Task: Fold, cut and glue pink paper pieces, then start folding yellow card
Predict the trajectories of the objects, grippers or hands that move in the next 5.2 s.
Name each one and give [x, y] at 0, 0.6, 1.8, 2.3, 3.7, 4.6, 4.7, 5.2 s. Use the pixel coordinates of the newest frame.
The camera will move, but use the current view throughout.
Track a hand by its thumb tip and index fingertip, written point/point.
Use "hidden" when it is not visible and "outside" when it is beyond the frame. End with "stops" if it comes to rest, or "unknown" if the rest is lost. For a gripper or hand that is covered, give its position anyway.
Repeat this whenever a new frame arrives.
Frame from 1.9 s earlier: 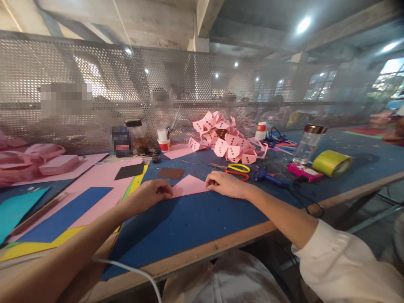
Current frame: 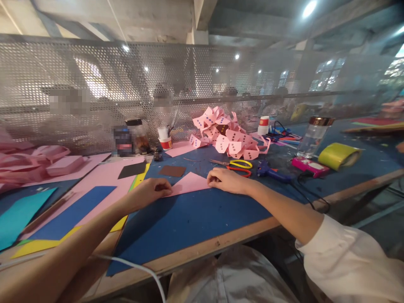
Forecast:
left hand: [172, 192]/[171, 194] [166, 193]/[166, 195] [170, 192]/[174, 195] [174, 192]/[182, 193] [177, 196]/[189, 193] stops
right hand: [211, 184]/[210, 185] [211, 184]/[210, 185] [210, 184]/[210, 185] [211, 184]/[210, 185] [193, 188]/[191, 189] [215, 184]/[214, 185] [218, 183]/[217, 185] [231, 180]/[231, 182]

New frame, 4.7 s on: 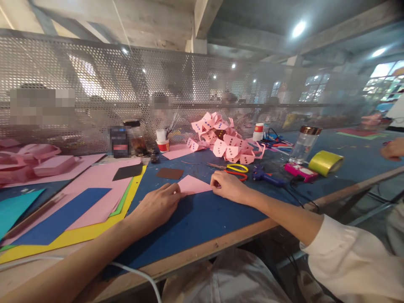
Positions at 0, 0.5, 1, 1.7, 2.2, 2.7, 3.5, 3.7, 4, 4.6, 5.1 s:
left hand: [178, 199]/[188, 196] [178, 198]/[186, 197] [178, 197]/[187, 197] [175, 198]/[193, 193] [181, 196]/[189, 196] [185, 192]/[186, 194] [183, 192]/[183, 193] [180, 192]/[181, 194] [176, 193]/[177, 195] [165, 196]/[166, 197] [155, 196]/[154, 199]
right hand: [216, 186]/[215, 188] [228, 183]/[228, 186] [220, 186]/[219, 188] stops

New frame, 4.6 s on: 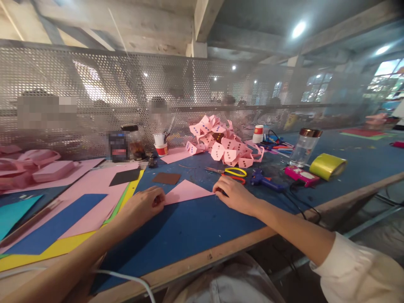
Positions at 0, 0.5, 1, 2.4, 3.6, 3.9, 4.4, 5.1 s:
left hand: [161, 202]/[162, 203] [151, 202]/[150, 205] [168, 200]/[168, 202] [168, 202]/[169, 206] [171, 198]/[167, 201] [169, 198]/[167, 201] [167, 198]/[172, 202] [169, 200]/[175, 203]
right hand: [218, 192]/[216, 194] [218, 192]/[216, 194] [218, 192]/[216, 194] [200, 196]/[204, 195] [200, 192]/[203, 192] [203, 191]/[204, 192] [211, 189]/[207, 192] [192, 194]/[191, 195]

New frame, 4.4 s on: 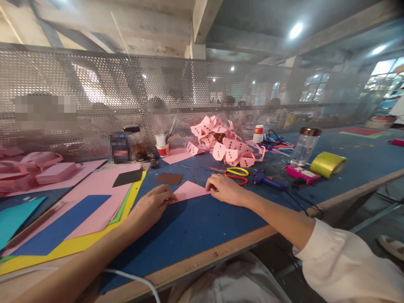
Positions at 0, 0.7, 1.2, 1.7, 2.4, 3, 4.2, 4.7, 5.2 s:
folded pink paper triangle: [188, 191] [185, 191] [184, 191] [188, 191] [189, 191] [193, 190] [189, 191] [188, 191] [187, 176]
left hand: [170, 198]/[175, 202] [172, 199]/[178, 203] [172, 200]/[179, 203] [173, 200]/[179, 203] [173, 200]/[179, 203] [185, 197]/[187, 201] [149, 208]/[150, 210] [160, 205]/[159, 206] [187, 187]/[189, 186]
right hand: [214, 189]/[210, 191] [195, 193]/[194, 195] [193, 196]/[191, 196] [209, 192]/[208, 193] [225, 186]/[224, 188] [212, 190]/[211, 192] [212, 190]/[212, 192] [206, 193]/[207, 193] [199, 185]/[201, 186]

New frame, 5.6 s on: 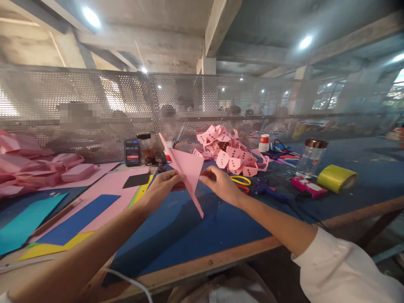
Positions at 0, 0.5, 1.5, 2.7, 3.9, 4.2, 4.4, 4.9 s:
folded pink paper triangle: [189, 170] [199, 199] [187, 198] [186, 206] [186, 207] [186, 207] [186, 207] [184, 189]
left hand: [189, 175]/[190, 182] [195, 197]/[185, 205] [183, 191]/[176, 199] [188, 200]/[188, 203] [191, 201]/[189, 205] [191, 201]/[189, 204] [190, 202]/[189, 206] [183, 188]/[180, 193]

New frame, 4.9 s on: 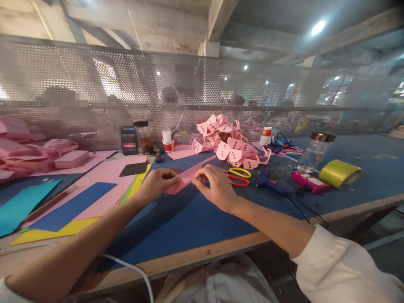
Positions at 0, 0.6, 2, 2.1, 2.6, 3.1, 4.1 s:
folded pink paper triangle: [182, 179] [188, 180] [189, 181] [189, 181] [189, 181] [192, 181] [187, 180]
left hand: [181, 178]/[178, 183] [187, 178]/[185, 183] [187, 179]/[185, 184] [187, 179]/[185, 184] [188, 178]/[185, 185] [189, 180]/[186, 186] [184, 179]/[182, 184]
right hand: [194, 181]/[197, 179] [190, 180]/[192, 185] [191, 182]/[192, 190] [191, 182]/[192, 190] [188, 186]/[189, 193] [188, 190]/[189, 195] [200, 170]/[195, 190]

